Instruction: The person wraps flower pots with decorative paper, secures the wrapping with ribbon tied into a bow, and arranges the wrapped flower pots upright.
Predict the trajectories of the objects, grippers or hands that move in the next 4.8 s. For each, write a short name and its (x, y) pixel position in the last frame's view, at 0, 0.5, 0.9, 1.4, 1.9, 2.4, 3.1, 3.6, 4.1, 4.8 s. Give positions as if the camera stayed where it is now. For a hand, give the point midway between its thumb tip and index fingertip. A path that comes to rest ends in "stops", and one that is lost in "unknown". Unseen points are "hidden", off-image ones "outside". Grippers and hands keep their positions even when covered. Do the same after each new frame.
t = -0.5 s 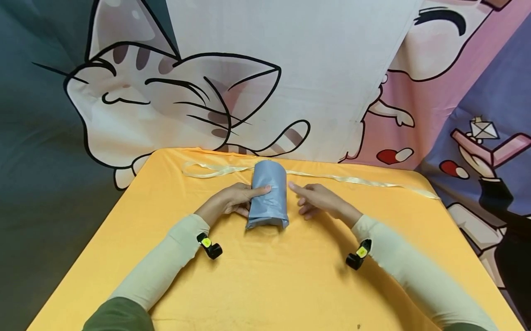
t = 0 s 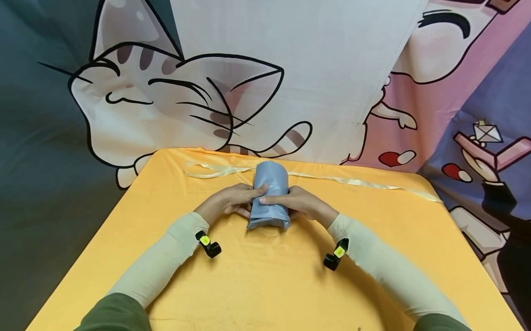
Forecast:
flower pot wrapped in blue paper: (270, 195) (270, 195) (270, 194) (270, 195) (269, 195) (272, 195) (280, 190) stops
cream satin ribbon: (300, 175) (300, 175) (298, 175) (247, 168) (249, 168) (249, 168) (249, 168) (261, 170) (263, 175) (261, 195)
left hand: (265, 193) (215, 165) (190, 158) (152, 149) (196, 154) (264, 199) (269, 192) (257, 168) (265, 179) (261, 198)
right hand: (268, 201) (267, 204) (266, 204) (266, 204) (266, 204) (268, 203) (273, 196) (275, 197) stops

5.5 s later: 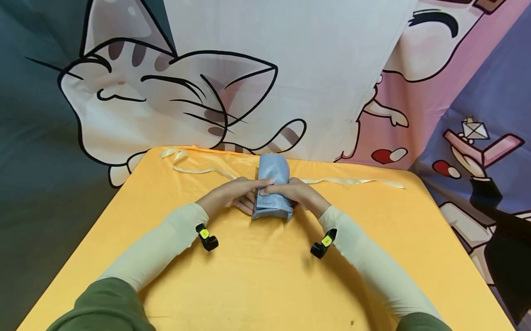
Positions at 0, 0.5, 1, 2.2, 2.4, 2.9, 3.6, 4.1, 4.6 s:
cream satin ribbon: (307, 181) (307, 181) (299, 185) (335, 187) (335, 187) (335, 187) (335, 187) (247, 191) (245, 191)
left hand: (266, 189) (266, 189) (265, 184) (266, 187) (264, 186) (265, 186) (204, 155) (185, 164) (225, 146)
right hand: (269, 191) (280, 185) (311, 188) (281, 186) (270, 189) (270, 191) stops

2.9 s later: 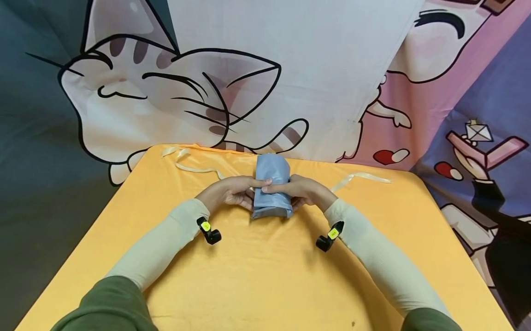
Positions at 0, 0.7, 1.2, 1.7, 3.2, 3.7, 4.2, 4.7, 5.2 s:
cream satin ribbon: (338, 187) (338, 187) (248, 191) (247, 190) (272, 169) (272, 169) (273, 169) (272, 162) (270, 170)
left hand: (267, 186) (205, 154) (186, 163) (227, 145) (266, 191) (270, 191) (270, 192) stops
right hand: (271, 191) (271, 194) (271, 193) (271, 194) (270, 190) (272, 191) (292, 180) (304, 165) (340, 169)

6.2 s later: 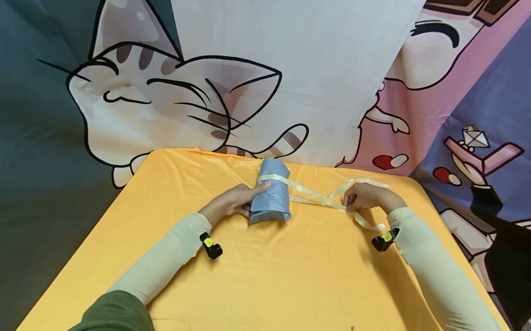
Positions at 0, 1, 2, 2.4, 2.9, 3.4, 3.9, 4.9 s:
right hand: (348, 211) (354, 179) (323, 156) (267, 142) (277, 166) (275, 199) (278, 190) (271, 190)

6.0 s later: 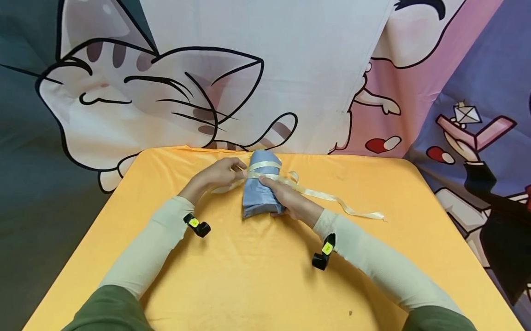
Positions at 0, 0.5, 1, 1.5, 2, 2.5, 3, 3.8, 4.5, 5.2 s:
left hand: (244, 171) (213, 169) (194, 171) (191, 173) (187, 180) unknown
right hand: (260, 182) (260, 182) (261, 182) (261, 184) (260, 183) (259, 184) (261, 183) (262, 184) (280, 183) (270, 166)

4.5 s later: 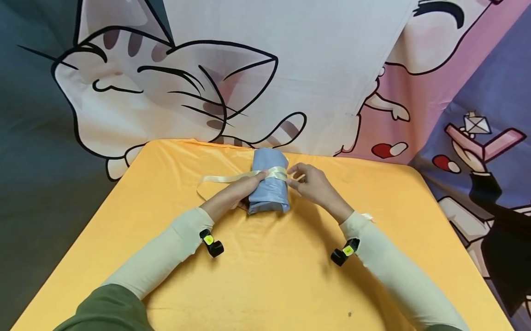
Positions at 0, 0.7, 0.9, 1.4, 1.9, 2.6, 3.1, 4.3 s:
right hand: (287, 182) (278, 165) (276, 167) (281, 169) (280, 169) (279, 171) (278, 171) (280, 177)

